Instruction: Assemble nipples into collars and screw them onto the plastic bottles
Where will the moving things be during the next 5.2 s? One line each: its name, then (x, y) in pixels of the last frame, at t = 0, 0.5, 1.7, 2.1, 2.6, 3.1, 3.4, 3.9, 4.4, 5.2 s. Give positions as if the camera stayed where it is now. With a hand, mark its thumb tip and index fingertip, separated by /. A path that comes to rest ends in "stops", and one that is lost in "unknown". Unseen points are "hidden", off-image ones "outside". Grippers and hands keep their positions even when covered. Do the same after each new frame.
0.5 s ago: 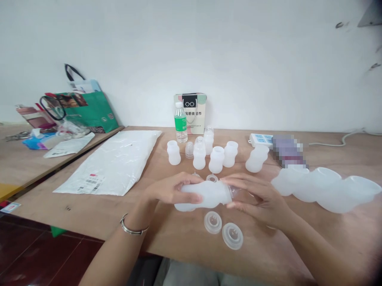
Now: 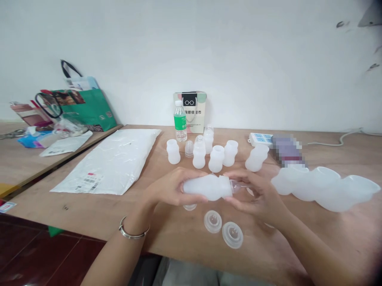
frosted plastic baby bottle: (206, 188) (205, 196) (206, 176) (199, 176) (200, 178) (197, 168) (164, 160) stops
clear collar with nipple: (234, 187) (236, 195) (233, 173) (226, 172) (226, 176) (219, 158) (175, 144) (158, 148) stops
clear collar with nipple: (224, 191) (224, 191) (224, 191) (224, 191) (224, 191) (224, 191) (224, 191) (224, 191) (224, 191) (216, 155)
clear dome bottle cap: hidden hidden (270, 185) (247, 167) (231, 177) (224, 156) (177, 140) (157, 146) stops
left hand: (208, 201)/(213, 183) (209, 208)/(213, 195) (207, 190)/(206, 166) (200, 189)/(203, 165) (202, 190)/(205, 171) (200, 181)/(200, 161) (168, 172)/(164, 157) (168, 166)/(159, 158) (213, 185)/(213, 171) (225, 167)/(225, 150)
right hand: (224, 196)/(224, 177) (225, 203)/(224, 182) (265, 191)/(263, 175) (244, 176)/(239, 157) (224, 184)/(216, 168) (219, 171)/(218, 141) (251, 160)/(255, 138) (278, 187)/(274, 181) (296, 173)/(322, 154) unknown

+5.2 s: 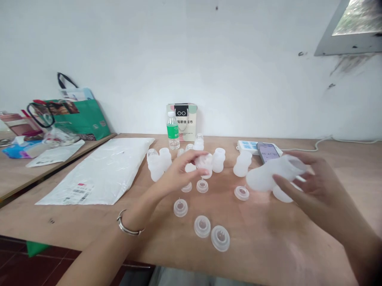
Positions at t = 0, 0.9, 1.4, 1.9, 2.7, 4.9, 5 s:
frosted plastic baby bottle: hidden (215, 190) (216, 193) (216, 192) (220, 205) (234, 194) (233, 194)
clear collar with nipple: (203, 163) (205, 174) (204, 174) (205, 172) (205, 183) (228, 167) (227, 168)
left hand: (210, 173)/(211, 158) (208, 183)/(208, 172) (208, 187)/(212, 172) (203, 178)/(200, 155) (212, 189)/(205, 185) unknown

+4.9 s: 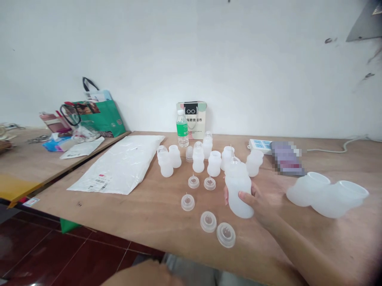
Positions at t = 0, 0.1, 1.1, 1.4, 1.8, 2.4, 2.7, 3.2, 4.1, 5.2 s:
frosted plastic baby bottle: (239, 191) (238, 191) (230, 194) (229, 193) (234, 196) (233, 187) (154, 154) (150, 168) stops
frosted plastic baby bottle: (214, 164) (214, 164) (214, 164) (214, 164) (214, 164) (214, 164) (214, 164) (214, 164) (214, 164) (191, 158)
clear collar with nipple: (235, 164) (234, 165) (218, 171) (219, 171) (224, 172) (227, 168) (141, 143) (145, 157) stops
clear collar with nipple: (209, 183) (209, 183) (209, 183) (209, 183) (209, 183) (209, 183) (209, 183) (209, 183) (209, 183) (233, 167)
clear dome bottle cap: hidden (181, 230) (214, 167) (216, 166) (222, 168) (225, 166) (135, 140) (142, 156) stops
right hand: (235, 191)/(227, 188) (232, 191)/(226, 187) (221, 198)/(219, 185) (220, 198)/(219, 185) (224, 198)/(221, 177) (228, 197)/(229, 173) (240, 185)/(240, 169) (237, 177)/(236, 171) (213, 193)/(209, 177) (230, 171)/(232, 165)

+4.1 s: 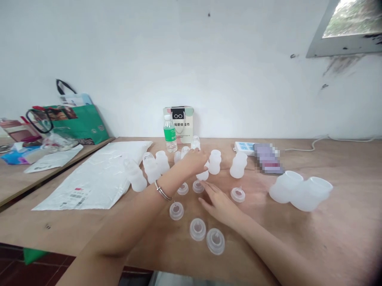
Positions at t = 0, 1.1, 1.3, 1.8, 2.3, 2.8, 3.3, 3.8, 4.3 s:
frosted plastic baby bottle: (202, 168) (175, 166) (188, 192) (188, 204) (194, 194) (200, 187) (203, 184) (207, 188) (211, 188)
clear collar with nipple: (198, 187) (219, 171) (218, 173) (208, 187) (211, 180) (211, 178) (213, 177) (216, 178) (220, 180)
left hand: (206, 168)/(206, 160) (174, 154)/(189, 145) (197, 189)/(199, 179) (195, 193)/(206, 188) (208, 199)/(200, 183) (211, 197)/(200, 178) (214, 198)/(203, 181) (219, 200)/(205, 184) (220, 197)/(209, 182)
right hand: (202, 198)/(197, 182) (217, 176)/(218, 169) (224, 176)/(220, 163) (210, 194)/(206, 180) (210, 185)/(214, 171) (212, 181)/(219, 167) (211, 183)/(221, 171) (213, 179)/(207, 173) (216, 181)/(210, 169)

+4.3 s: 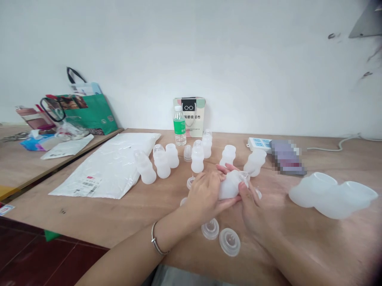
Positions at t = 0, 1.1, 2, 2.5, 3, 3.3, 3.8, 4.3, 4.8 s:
frosted plastic baby bottle: (230, 186) (240, 201) (233, 198) (236, 201) (175, 165) (167, 177) (170, 174) stops
frosted plastic baby bottle: (254, 162) (254, 162) (254, 162) (254, 162) (254, 162) (254, 162) (254, 162) (248, 166) (241, 170)
clear collar with nipple: (244, 179) (242, 174) (226, 188) (230, 187) (161, 151) (163, 162) stops
clear collar with nipple: (184, 203) (184, 203) (184, 203) (184, 203) (184, 203) (184, 203) (184, 203) (188, 208) (211, 155)
clear dome bottle cap: (187, 151) (188, 151) (226, 187) (231, 186) (157, 148) (161, 159) (164, 158) stops
left hand: (240, 197)/(227, 179) (193, 142)/(192, 138) (231, 196)/(238, 185) (238, 194)/(244, 180) (174, 163)/(160, 136) (170, 172)/(166, 157) (177, 191)/(171, 175) (191, 209)/(189, 208) (216, 161)/(211, 147)
right hand: (238, 180)/(228, 166) (235, 175)/(236, 180) (219, 200)/(231, 174) (219, 194)/(234, 172) (243, 181)/(258, 164) (266, 166)/(275, 158) (269, 154)/(289, 148) unknown

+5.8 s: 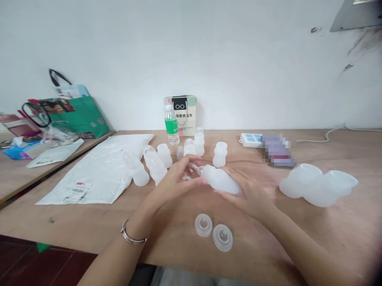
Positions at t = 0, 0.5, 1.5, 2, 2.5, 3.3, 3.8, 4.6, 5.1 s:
frosted plastic baby bottle: (222, 180) (226, 184) (227, 206) (250, 175) (240, 179) (225, 186) (224, 190) (253, 157) (249, 159)
clear collar with nipple: (202, 172) (209, 172) (204, 190) (256, 146) (238, 153) (208, 171) (210, 174) (261, 146) (256, 146)
clear dome bottle cap: (180, 152) (180, 152) (180, 152) (180, 152) (180, 152) (203, 169) (205, 171) (263, 144) (257, 144)
left hand: (206, 184)/(205, 163) (208, 187)/(200, 158) (219, 205)/(210, 190) (173, 142)/(178, 137) (186, 143)/(186, 139) (211, 175)/(210, 166) (211, 177)/(211, 168) (196, 176)/(196, 173) (186, 186)/(192, 183)
right hand: (218, 189)/(218, 172) (216, 198)/(215, 177) (225, 222)/(211, 206) (246, 175)/(235, 172) (236, 185)/(228, 178) (220, 200)/(217, 178) (216, 201)/(215, 182) (245, 159)/(255, 153) (254, 154)/(268, 143)

